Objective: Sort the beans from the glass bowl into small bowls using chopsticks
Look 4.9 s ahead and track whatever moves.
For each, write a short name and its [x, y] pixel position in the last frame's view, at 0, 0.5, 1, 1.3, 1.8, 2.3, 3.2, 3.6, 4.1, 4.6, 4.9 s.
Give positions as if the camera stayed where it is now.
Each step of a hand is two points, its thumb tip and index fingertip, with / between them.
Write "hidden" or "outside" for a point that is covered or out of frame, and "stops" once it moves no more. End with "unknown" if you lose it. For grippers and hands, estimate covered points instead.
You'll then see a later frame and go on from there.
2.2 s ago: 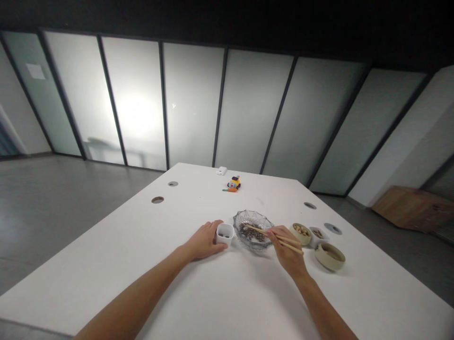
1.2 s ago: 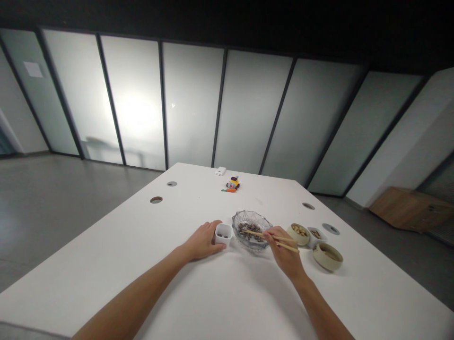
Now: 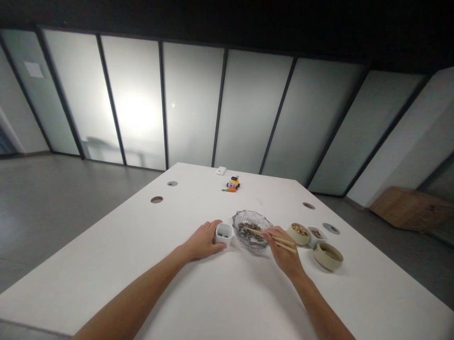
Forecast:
pair of wooden chopsticks: [271, 238] [271, 238] [270, 237] [268, 238] [275, 236] [276, 238] [275, 237] [280, 233] stops
right hand: [264, 232]/[260, 236] [263, 233]/[259, 236] [264, 232]/[260, 236] [262, 233]/[259, 237] [269, 229]/[264, 234] [269, 230]/[262, 234] [267, 231]/[264, 235] [277, 226]/[273, 232] [280, 225]/[273, 231] [269, 230]/[267, 236] [272, 229]/[269, 235]

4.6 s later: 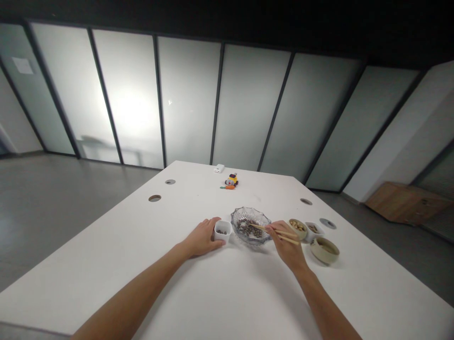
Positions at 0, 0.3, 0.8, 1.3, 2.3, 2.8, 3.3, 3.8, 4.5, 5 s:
right hand: [267, 226]/[265, 232] [270, 225]/[267, 231] [270, 225]/[266, 230] [272, 222]/[264, 228] [271, 224]/[266, 230] [282, 220]/[274, 225] [274, 223]/[267, 228] [263, 227]/[259, 232] [273, 224]/[265, 229] [277, 221]/[269, 226]

